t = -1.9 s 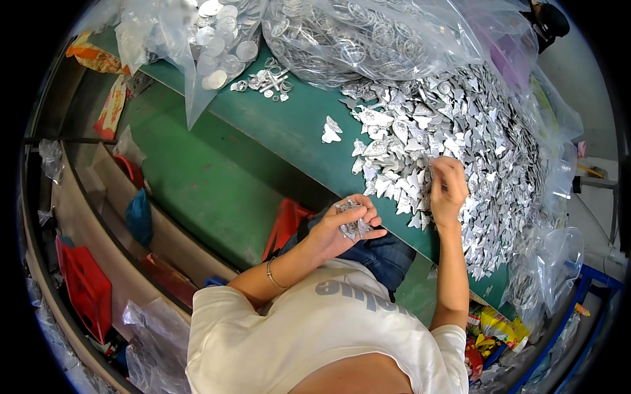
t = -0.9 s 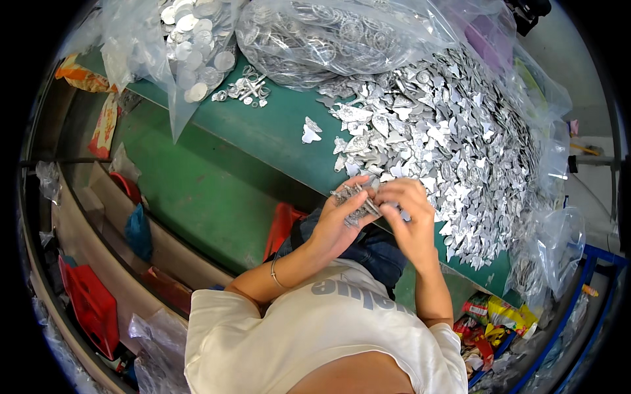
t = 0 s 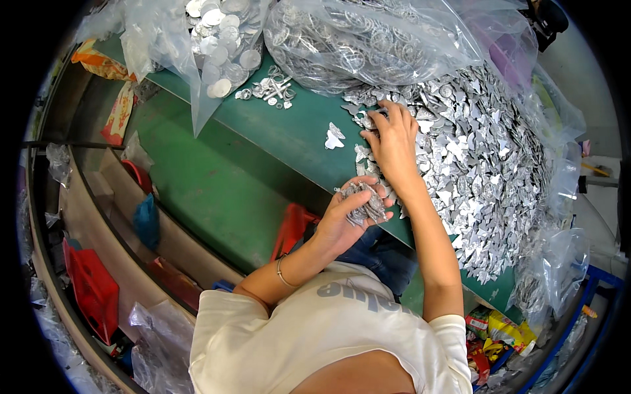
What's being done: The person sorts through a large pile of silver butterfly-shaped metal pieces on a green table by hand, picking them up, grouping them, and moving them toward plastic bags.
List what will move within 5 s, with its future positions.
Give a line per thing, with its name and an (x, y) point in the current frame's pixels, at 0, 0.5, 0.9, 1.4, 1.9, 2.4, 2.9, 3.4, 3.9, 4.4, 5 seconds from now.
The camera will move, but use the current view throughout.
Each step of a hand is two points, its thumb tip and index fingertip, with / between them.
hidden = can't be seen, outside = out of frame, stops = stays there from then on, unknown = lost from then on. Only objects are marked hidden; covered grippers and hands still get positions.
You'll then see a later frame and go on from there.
bunch of silver metal pieces: (363, 203) (369, 199) (370, 207) (375, 202) (374, 218) (384, 231) (366, 254) (358, 278) (375, 228) (383, 208) (393, 224)
left hand: (363, 194)/(373, 178) (364, 188)/(378, 171) (371, 197)/(382, 184) (379, 199)/(383, 178) (362, 212)/(376, 186) (373, 226)/(387, 195) (353, 249)/(374, 218) (341, 269)/(377, 240) (360, 214)/(396, 199) (377, 192)/(402, 183) (392, 207)/(413, 201)
right hand: (371, 129)/(376, 115) (389, 181)/(392, 174) (406, 138)/(416, 134) (413, 220)/(411, 202) (284, 384)/(261, 380) outside outside outside (435, 151)/(434, 140) (447, 151)/(449, 144) (473, 197)/(477, 192)

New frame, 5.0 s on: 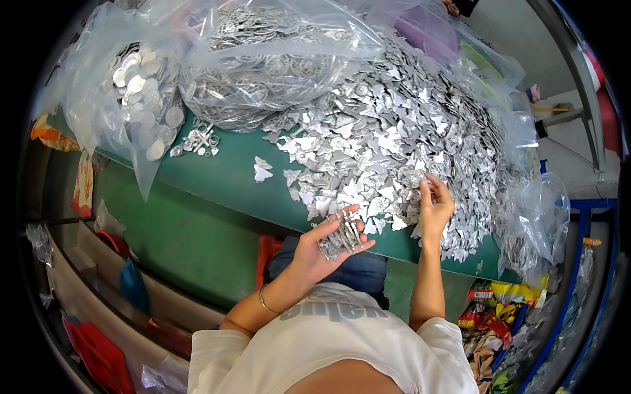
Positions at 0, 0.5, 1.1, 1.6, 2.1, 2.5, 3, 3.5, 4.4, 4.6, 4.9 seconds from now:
bunch of silver metal pieces: (340, 235) (367, 243) (361, 239) (367, 239) (357, 248) (359, 246) (360, 240) (368, 232) (409, 214) (416, 214) (427, 221)
left hand: (334, 220)/(355, 207) (363, 229)/(377, 216) (352, 226)/(368, 208) (363, 232)/(371, 211) (349, 239)/(360, 224) (350, 234)/(360, 220) (360, 229)/(363, 212) (358, 220)/(371, 199) (418, 248)/(418, 208) (421, 251)/(416, 205) (426, 253)/(424, 209)
right hand: (423, 183)/(425, 177) (423, 199)/(426, 198) (406, 225)/(418, 214) (392, 228)/(399, 222) (381, 217)/(384, 205) (394, 204)/(398, 200) (364, 240)/(378, 220) (346, 248)/(382, 204) (380, 217)/(403, 201) (390, 218)/(410, 199) (429, 238)/(431, 212)

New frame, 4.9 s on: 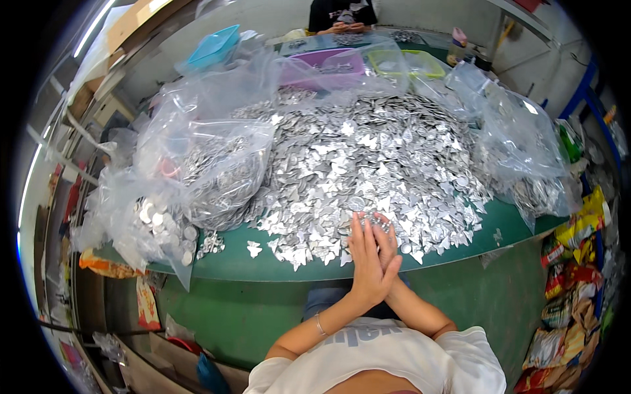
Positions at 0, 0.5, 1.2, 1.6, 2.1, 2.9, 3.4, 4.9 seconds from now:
bunch of silver metal pieces: (373, 229) (383, 221) (404, 214) (433, 200) (440, 200) (438, 201) (570, 197) hidden
left hand: (396, 255)/(366, 220) (335, 258)/(326, 236) (289, 257)/(286, 245) (305, 245)/(288, 232) (316, 233)/(298, 221) (285, 239)/(263, 230) (269, 234)/(248, 227) (384, 193)/(387, 179)
right hand: (376, 242)/(372, 219) (394, 205)/(382, 200) (415, 200)/(404, 192) (446, 188)/(434, 180) (447, 184)/(430, 177) (449, 185)/(435, 180) (575, 188)/(573, 184) (428, 218)/(429, 202)

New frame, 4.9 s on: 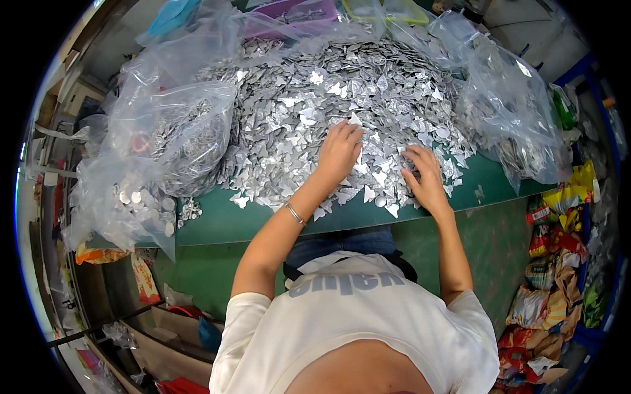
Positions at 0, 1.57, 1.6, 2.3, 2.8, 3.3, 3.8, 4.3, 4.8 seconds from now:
plain silver disc: hidden (377, 159) (379, 156) (354, 183) (334, 203) (324, 208) (315, 213) hidden hidden
left hand: (359, 144)/(361, 130) (312, 164)/(309, 148) (309, 163)/(304, 146) (324, 172)/(321, 156) (337, 182)/(344, 179) (325, 159)/(325, 157) (314, 189)/(322, 206) (275, 294)/(281, 298) (291, 307)/(296, 306)
right hand: (405, 171)/(407, 155) (380, 151)/(378, 149) (380, 150)/(377, 148) (356, 155)/(361, 142) (360, 132)/(362, 118) (364, 175)/(365, 151) (342, 168)/(352, 136) (359, 170)/(361, 151) (362, 198)/(357, 176)

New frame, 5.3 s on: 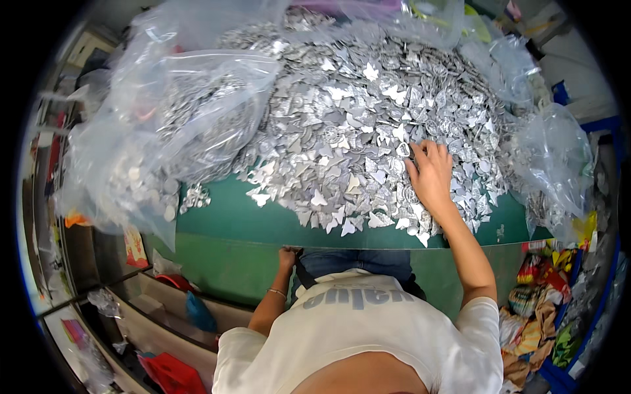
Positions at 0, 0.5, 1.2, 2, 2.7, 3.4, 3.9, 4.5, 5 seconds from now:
small handful of silver pieces: hidden hidden (386, 158) (468, 118) (441, 140) (602, 211) hidden hidden hidden
left hand: (293, 249)/(297, 242) (318, 262)/(330, 256) (292, 213)/(296, 206) (296, 207)/(301, 202) (301, 208)/(309, 206) (325, 196)/(331, 194) (340, 197)/(346, 193) (381, 206)/(383, 186) (369, 209)/(373, 197)
right hand: (410, 161)/(413, 149) (402, 147)/(408, 147) (385, 165)/(388, 160) (468, 100)/(465, 100) (435, 144)/(441, 137) (616, 203)/(614, 196) (589, 152)/(586, 148) (409, 215)/(412, 188) (444, 186)/(452, 173)

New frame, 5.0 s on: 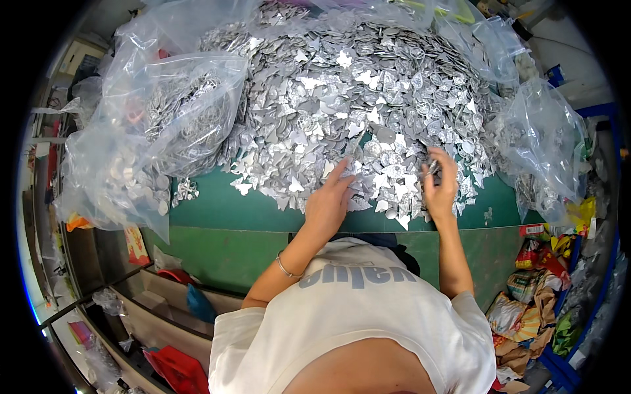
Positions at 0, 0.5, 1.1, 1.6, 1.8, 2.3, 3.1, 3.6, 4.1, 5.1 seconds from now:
small stack of silver discs: hidden hidden (318, 221) (333, 208) (343, 203) (349, 208) (350, 190) (343, 205) (342, 215) (339, 222)
left hand: (348, 192)/(351, 180) (316, 173)/(315, 166) (308, 213)/(325, 188) (335, 212)/(343, 184) (331, 191)/(356, 178) (330, 185)/(362, 176) (345, 196)/(352, 183) (338, 185)/(349, 188) (347, 194)/(361, 189) (342, 206)/(353, 200)
right hand: (425, 167)/(431, 155) (399, 173)/(403, 157) (396, 161)/(395, 146) (405, 167)/(410, 161) (392, 182)/(394, 170) (366, 191)/(364, 174) (372, 189)/(365, 176) (367, 195)/(362, 182) (375, 173)/(381, 171) (366, 181)/(369, 172)

